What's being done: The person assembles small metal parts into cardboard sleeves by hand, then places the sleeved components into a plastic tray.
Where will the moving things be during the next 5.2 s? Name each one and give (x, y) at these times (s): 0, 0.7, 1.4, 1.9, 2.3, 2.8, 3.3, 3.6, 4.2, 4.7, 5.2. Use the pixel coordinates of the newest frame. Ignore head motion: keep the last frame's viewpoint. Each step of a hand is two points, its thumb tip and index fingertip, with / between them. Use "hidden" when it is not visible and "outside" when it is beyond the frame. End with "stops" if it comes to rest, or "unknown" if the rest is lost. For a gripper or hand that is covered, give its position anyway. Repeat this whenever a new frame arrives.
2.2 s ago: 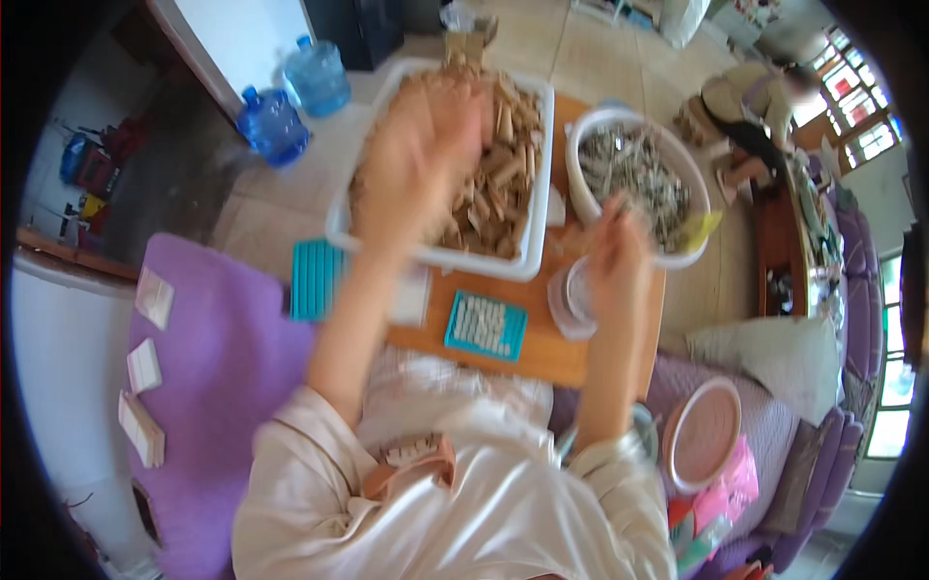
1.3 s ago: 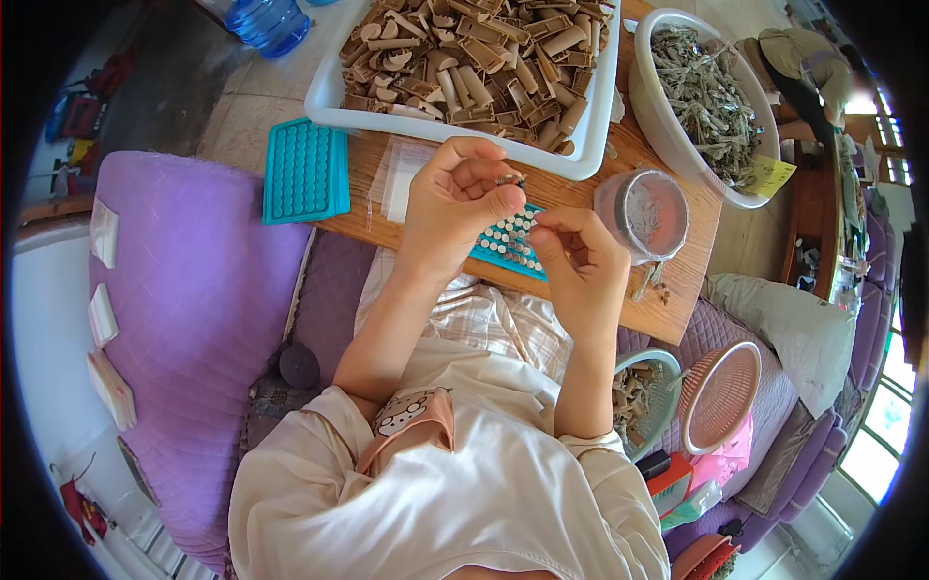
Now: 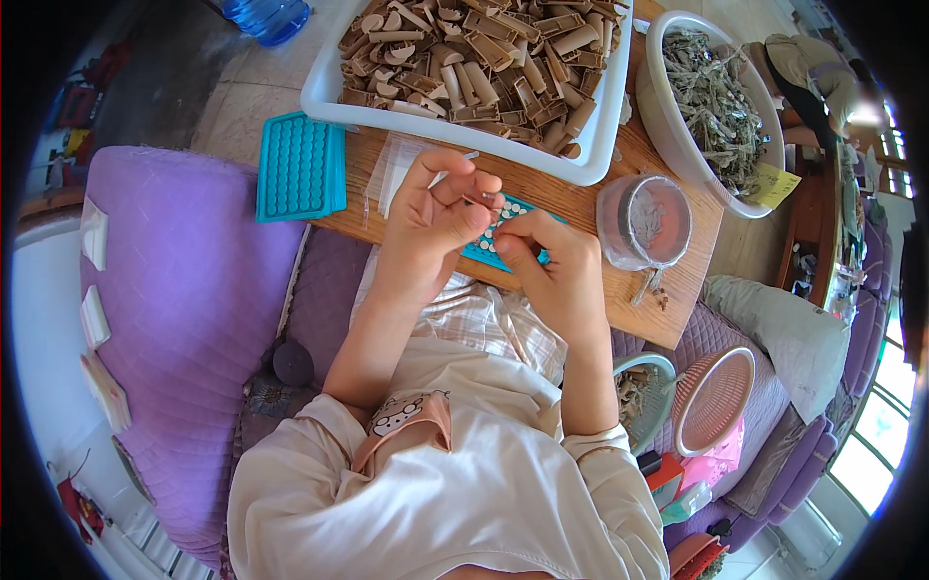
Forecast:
brown plastic half shell: hidden hidden (519, 173) (515, 200) (515, 195) (496, 207) (492, 216) (459, 191) (479, 209) (493, 221) (514, 229)
LED wire string with metal contacts: (480, 200) (443, 194) (504, 182) (505, 205) (509, 195) (495, 202) (492, 219) (474, 211) (505, 239) (506, 240) (516, 235)
left hand: (487, 216)/(469, 175) (428, 189)/(431, 157) (493, 188)/(478, 165) (490, 208)/(465, 205) (497, 210)/(475, 187) (488, 205)/(520, 188) (488, 227)/(515, 209) (457, 189)/(481, 168) (444, 188)/(486, 175) (478, 213)/(505, 181) (519, 240)/(529, 208)
right hand: (503, 241)/(506, 234) (573, 26)/(580, 3) (514, 202)/(516, 176) (497, 231)/(516, 193) (509, 230)/(527, 191) (500, 232)/(508, 195) (486, 238)/(495, 223) (481, 237)/(495, 216) (495, 245)/(516, 195) (513, 263)/(524, 230) (521, 256)/(546, 207)

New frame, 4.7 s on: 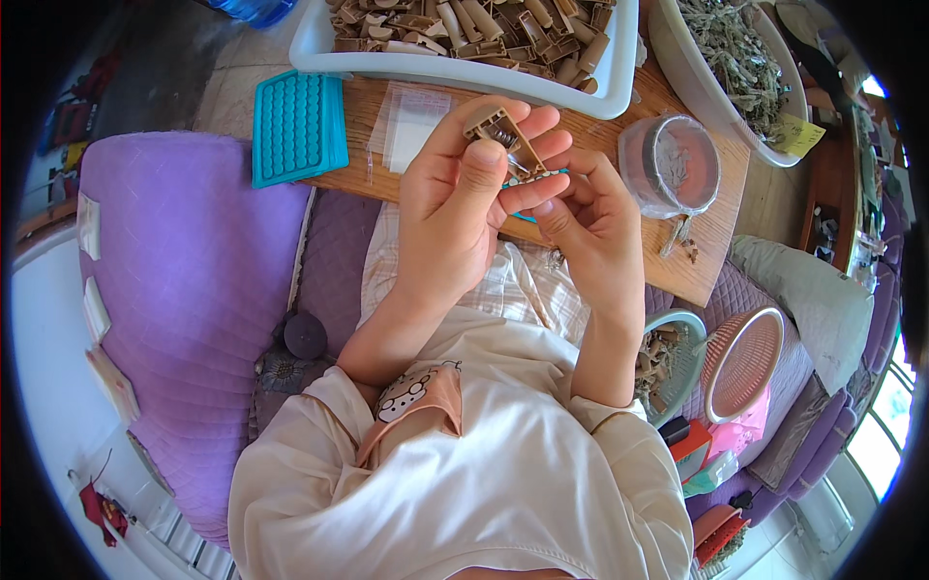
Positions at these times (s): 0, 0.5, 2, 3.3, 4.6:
brown plastic half shell: (505, 146) (531, 160) (517, 212) (522, 248) (520, 240)
LED wire string with metal contacts: (523, 171) (533, 169) (519, 255) (532, 292) hidden
left hand: (486, 135)/(516, 103) (537, 170)/(546, 138) (519, 209)/(530, 185) (531, 243)/(544, 227) (520, 243)/(534, 222)
right hand: (532, 200)/(542, 163) (540, 193)/(565, 139) (565, 183)/(573, 172) (542, 241)/(546, 234) (541, 241)/(547, 234)

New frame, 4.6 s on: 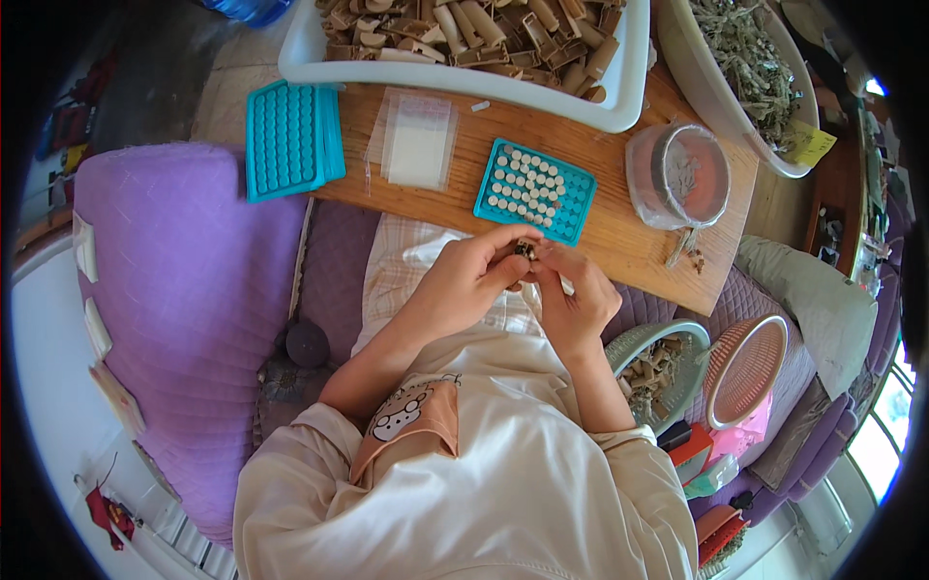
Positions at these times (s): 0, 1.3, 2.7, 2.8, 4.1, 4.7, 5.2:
brown plastic half shell: (523, 258) (503, 223) (562, 208) (566, 212) (496, 203) (529, 217) (541, 217)
brown plastic half shell: hidden hidden (567, 196) (570, 200) (505, 198) (534, 213) (546, 214)
LED wire string with metal contacts: hidden hidden (540, 148) (530, 145) hidden hidden (526, 292)
left hand: (523, 263)/(537, 239) (512, 213)/(525, 201) (579, 220)/(580, 180) (581, 224)/(582, 186) (486, 183)/(525, 184) (512, 185)/(556, 191) (515, 192)/(549, 172)
right hand: (544, 260)/(551, 254) (605, 115)/(618, 105) (554, 225)/(560, 211) (551, 229)/(553, 214) (671, 158)/(673, 150) (674, 145)/(678, 141) (683, 157)/(685, 148)

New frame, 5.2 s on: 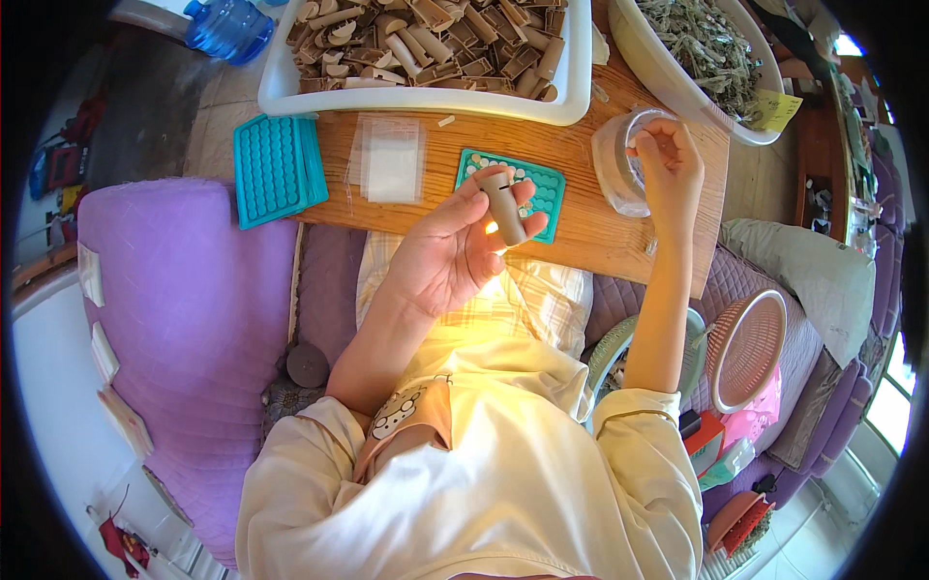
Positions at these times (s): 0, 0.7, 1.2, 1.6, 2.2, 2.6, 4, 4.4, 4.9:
brown plastic half shell: (502, 210) (500, 207) (499, 218) (514, 229) (628, 297) hidden hidden hidden hidden
brown plastic half shell: (507, 207) (503, 207) (502, 217) (517, 229) (631, 295) hidden hidden hidden hidden
LED wire string with metal contacts: (496, 283) (482, 296) (477, 299) (517, 305) (624, 346) (671, 365) hidden hidden hidden
LED wire string with metal contacts: hidden hidden hidden hidden hidden hidden (771, 53) (564, 144) (518, 189)
left hand: (474, 190)/(505, 169) (476, 183)/(512, 175) (484, 195)/(506, 194) (503, 210)/(522, 211) (620, 266)/(620, 249) (535, 68)/(516, 56) (469, 208)/(480, 194) (525, 195)/(513, 122) (521, 212)/(510, 175)
right hand: (641, 138)/(642, 129) (527, 189)/(534, 179) (522, 199)/(525, 192) (531, 220)/(537, 214) (641, 314)/(653, 288) (698, 347)/(702, 330) (797, 23)/(800, 19) (576, 145)/(590, 100) (533, 210)/(542, 178)

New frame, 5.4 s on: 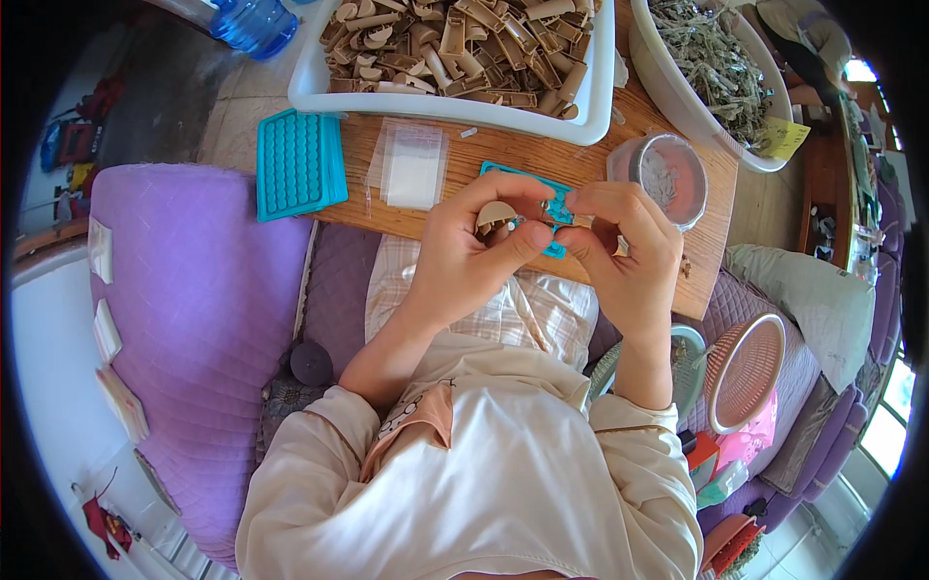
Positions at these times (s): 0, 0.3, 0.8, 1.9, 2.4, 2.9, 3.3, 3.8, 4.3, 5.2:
brown plastic half shell: (495, 220) (495, 205) (519, 216) (506, 194) (519, 193) (469, 193) (491, 215) (504, 234) (495, 239) (509, 257)
LED wire string with metal contacts: (550, 210) (548, 218) (535, 226) (521, 222) (523, 198) (483, 261) (491, 273) (508, 287) (499, 290) (518, 312)
left hand: (549, 234)/(542, 190) (470, 187)/(510, 160) (527, 249)/(525, 185) (479, 181)/(509, 159) (523, 207)/(524, 162) (470, 185)/(470, 154) (491, 205)/(498, 178) (508, 224)/(517, 206) (497, 230)/(513, 218) (515, 242)/(532, 232)
right hand: (562, 233)/(578, 207) (545, 230)/(562, 210) (538, 237)/(553, 231) (533, 233)/(546, 191) (535, 217)/(545, 164) (574, 194)/(576, 176) (550, 197)/(550, 183) (521, 228)/(523, 215) (556, 211)/(557, 198) (531, 250)/(529, 240)

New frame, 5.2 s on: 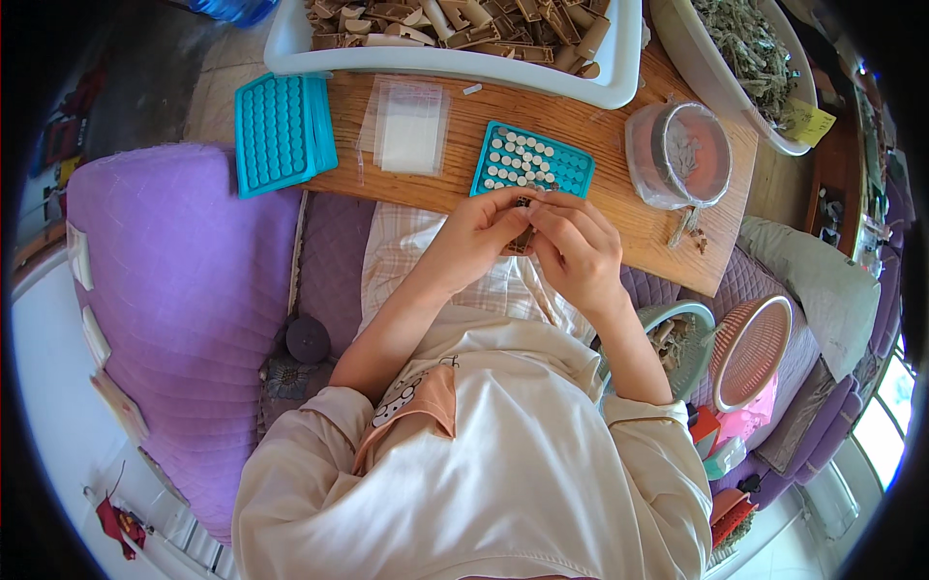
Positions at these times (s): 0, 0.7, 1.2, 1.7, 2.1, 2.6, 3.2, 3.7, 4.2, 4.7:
brown plastic half shell: (518, 226) (504, 208) (527, 215) (540, 223) (500, 220) (500, 171) (543, 133) (543, 149) (556, 149) (477, 130)
brown plastic half shell: hidden hidden hidden hidden hidden outside (595, 150) (550, 146) (560, 143) (483, 128)
LED wire string with metal contacts: (528, 287) (519, 267) (534, 277) (533, 285) (504, 272) (508, 258) (549, 180) (494, 117) (488, 133) (491, 82)
left hand: (526, 211)/(544, 200) (509, 195)/(526, 182) (535, 213)/(549, 190) (540, 234)/(550, 215) (508, 222)/(529, 206) (482, 153)/(505, 130) (533, 138)/(537, 88) (574, 164)/(564, 109) (578, 160)/(576, 131) (439, 102)/(498, 90)
right hand: (544, 220)/(543, 210) (567, 183)/(572, 172) (551, 207)/(563, 200) (554, 230)/(555, 197) (533, 37)/(531, 4) outside (591, 176)/(606, 137) (546, 180)/(566, 153) (536, 180)/(542, 152) (673, 142)/(672, 130)

